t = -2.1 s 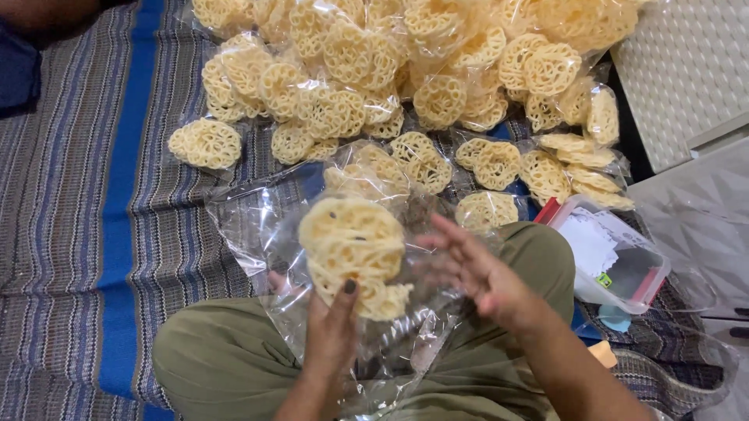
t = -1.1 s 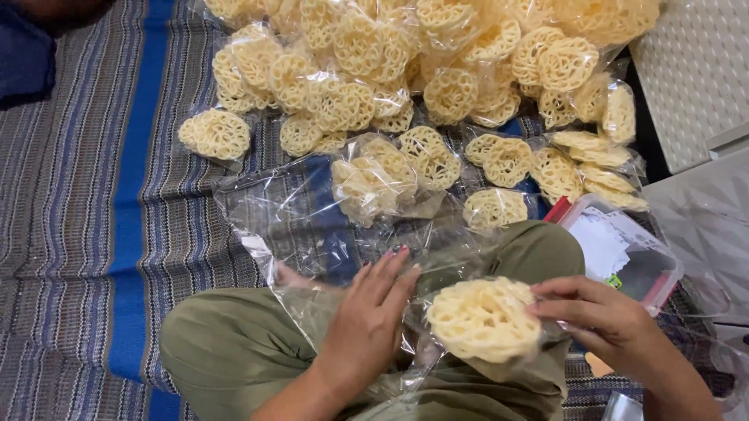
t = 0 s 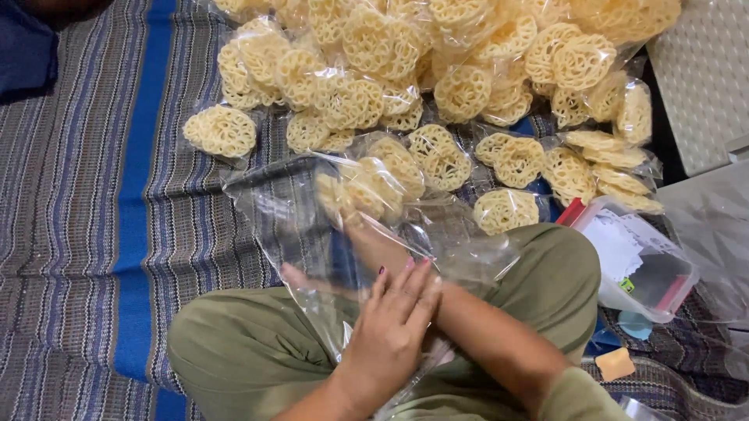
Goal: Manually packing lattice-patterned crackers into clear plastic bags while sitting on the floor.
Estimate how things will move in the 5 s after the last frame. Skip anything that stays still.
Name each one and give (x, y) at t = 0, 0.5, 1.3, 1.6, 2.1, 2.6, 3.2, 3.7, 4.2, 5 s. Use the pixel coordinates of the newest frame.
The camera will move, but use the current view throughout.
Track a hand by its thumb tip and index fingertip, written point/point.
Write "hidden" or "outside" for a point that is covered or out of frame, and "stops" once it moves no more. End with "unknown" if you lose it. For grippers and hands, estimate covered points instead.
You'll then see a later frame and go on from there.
large clear plastic bag: (357, 257) (360, 229) (361, 247) (354, 250) (352, 250) (363, 249) (361, 242) stops
small packet of lattice crackers: (336, 196) (325, 170) (333, 160) (331, 171) (327, 168) (340, 174) stops
small packet of lattice crackers: (506, 212) (506, 212) (506, 212) (506, 212) (506, 212) (506, 212) (506, 212) (513, 150) (495, 235) (443, 333)
left hand: (429, 322)/(435, 284) (429, 358)/(426, 328) (261, 222)/(262, 225) (260, 225)/(263, 227) (264, 228)/(263, 231) (256, 218)/(240, 212) (270, 270)/(264, 253) (351, 305)/(358, 287) (399, 325)/(382, 262) (433, 374)/(419, 305)
right hand: (356, 253)/(341, 220) (324, 214)/(327, 175) (342, 201)/(325, 184) (390, 221)/(359, 203) (348, 203)/(330, 192) (391, 318)/(376, 305) (496, 198)/(492, 181) (560, 137)/(558, 137) (582, 212)/(578, 217) (477, 272)/(462, 251)

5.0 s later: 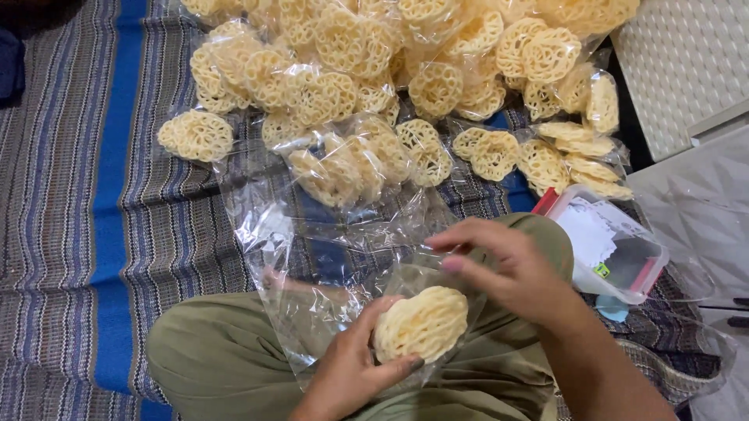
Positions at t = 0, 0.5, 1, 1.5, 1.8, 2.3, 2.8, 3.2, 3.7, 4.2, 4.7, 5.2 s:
large clear plastic bag: (339, 240) (339, 240) (339, 240) (339, 240) (339, 240) (339, 240) (340, 240) (341, 237) (341, 234) (346, 224) (353, 237) (347, 239)
small packet of lattice crackers: (421, 325) (423, 316) (358, 245) (334, 235) (327, 237) (389, 265) (477, 295) (413, 286) (339, 237) (285, 179) (282, 174) (290, 169)
left hand: (413, 366)/(398, 299) (411, 359)/(396, 289) (350, 288)/(330, 243) (336, 283)/(309, 248) (325, 290)/(300, 249) (387, 324)/(348, 262) (347, 326)/(376, 294) (339, 291)/(350, 254) (367, 309)/(372, 270) (384, 337)/(399, 299) (254, 218)/(258, 225) (261, 221)/(261, 223)
right hand: (450, 263)/(436, 243) (420, 248)/(417, 250) (451, 194)/(445, 184) (428, 270)/(424, 271) (445, 279)/(444, 285) (452, 302)/(434, 254) (540, 293)/(523, 258) (475, 296)/(447, 267) (353, 267)/(344, 245) (314, 231)/(298, 207) (278, 212)/(275, 187) (289, 191)/(292, 187)

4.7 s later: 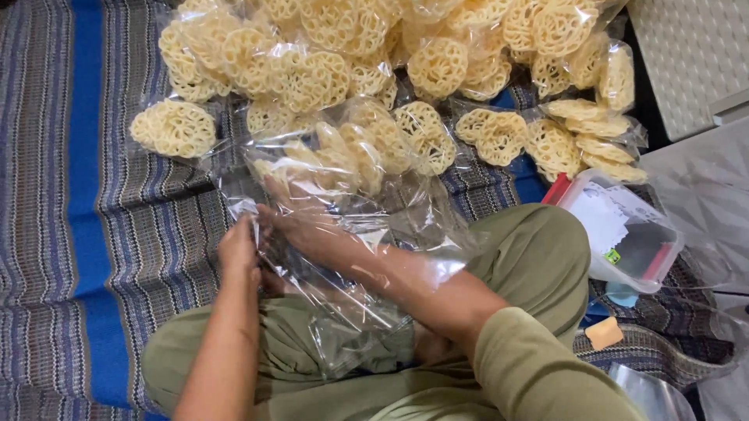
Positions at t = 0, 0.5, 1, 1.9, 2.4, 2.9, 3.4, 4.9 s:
small packet of lattice crackers: (491, 134) (491, 134) (491, 134) (491, 134) (491, 134) (477, 130) (482, 142) (523, 132)
left hand: (242, 218)/(246, 225) (250, 221)/(250, 224) (248, 225)/(248, 228) (236, 226)/(220, 209) unknown
right hand: (271, 216)/(264, 187) (281, 191)/(282, 185) (288, 197)/(273, 179) (425, 298)/(422, 285) (508, 168)/(491, 170) (512, 127)/(506, 89) (497, 146)/(504, 123) (450, 160)/(452, 160)

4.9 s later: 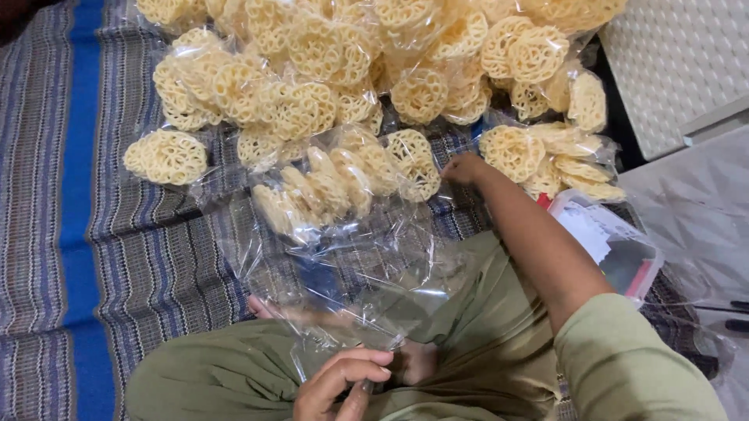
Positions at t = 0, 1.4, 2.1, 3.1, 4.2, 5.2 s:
small packet of lattice crackers: (413, 165) (446, 175) stops
small packet of lattice crackers: (458, 36) (474, 44) (516, 181) (456, 412) (355, 323) (284, 243)
left hand: (363, 394)/(382, 383) (375, 381)/(390, 379) (367, 381)/(345, 311) (356, 390)/(380, 365) (299, 339)/(293, 324) (328, 361)/(324, 348)
right hand: (442, 177)/(445, 177) (478, 66)/(482, 63) (565, 224)/(556, 181) (500, 400)/(484, 387) (383, 339)/(380, 309) (298, 264)/(310, 240)

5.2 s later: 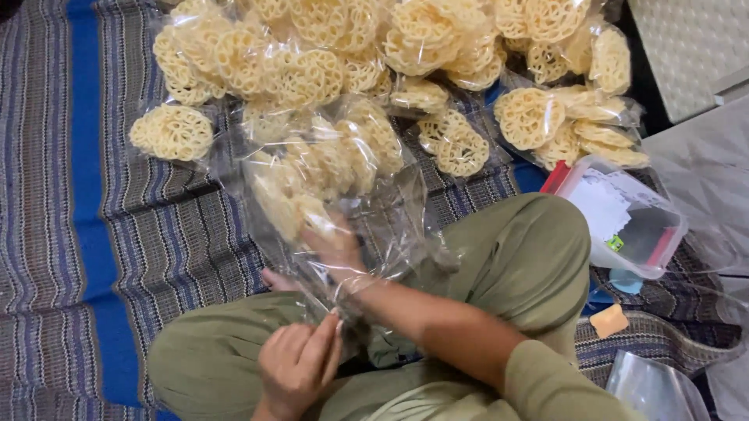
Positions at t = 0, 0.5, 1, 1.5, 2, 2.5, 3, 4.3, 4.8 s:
large clear plastic bag: (337, 222) (340, 222) (338, 235) (346, 226) (357, 230) (345, 233) (350, 229) (347, 229) (349, 222)
small packet of lattice crackers: (287, 210) (274, 206) (264, 223) (279, 217) (289, 221) (259, 191) (264, 187) (251, 208) (251, 208)
left hand: (333, 325)/(329, 312) (226, 246)/(219, 226) (237, 200)/(252, 202) (252, 197)/(257, 194) (264, 199)/(254, 202) (257, 199)/(241, 205) (268, 191)/(237, 193) (360, 153)/(349, 123) (382, 185)/(384, 156)
right hand: (302, 235)/(314, 213) (289, 279)/(295, 220) (289, 280)/(283, 258) (302, 256)/(308, 212) (305, 272)/(324, 263) (295, 247)/(307, 243) (331, 232)/(333, 230) (368, 184)/(388, 148) (387, 174)/(377, 182)

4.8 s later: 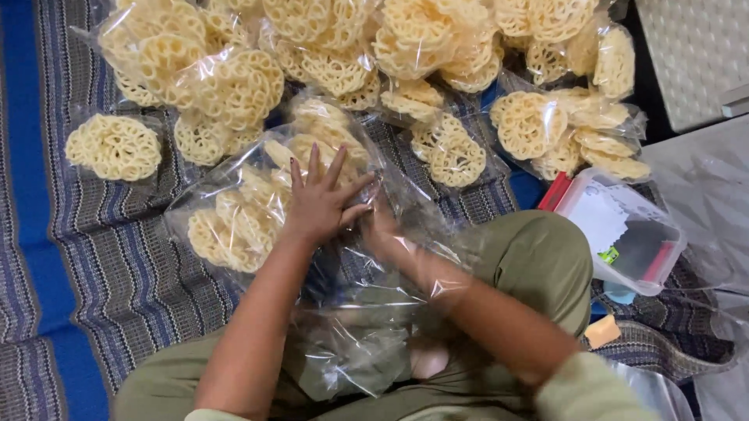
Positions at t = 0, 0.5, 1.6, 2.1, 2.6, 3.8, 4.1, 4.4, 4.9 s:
large clear plastic bag: (334, 240) (335, 246) (330, 257) (324, 261) (340, 259) (333, 256) (319, 254) (337, 262) (335, 263)
small packet of lattice crackers: (232, 84) (232, 84) (232, 84) (403, 69) (529, 58) (523, 109) stops
left hand: (371, 209)/(372, 175) (375, 224)/(376, 189) (377, 237)/(381, 201) (385, 241)/(378, 217) (388, 244)/(392, 209) (350, 219)/(350, 203) (170, 209)/(172, 212) (174, 206)/(176, 200) (171, 213)/(171, 210)
right hand: (376, 196)/(364, 198) (374, 88)/(366, 93) (293, 108)/(298, 107) unknown

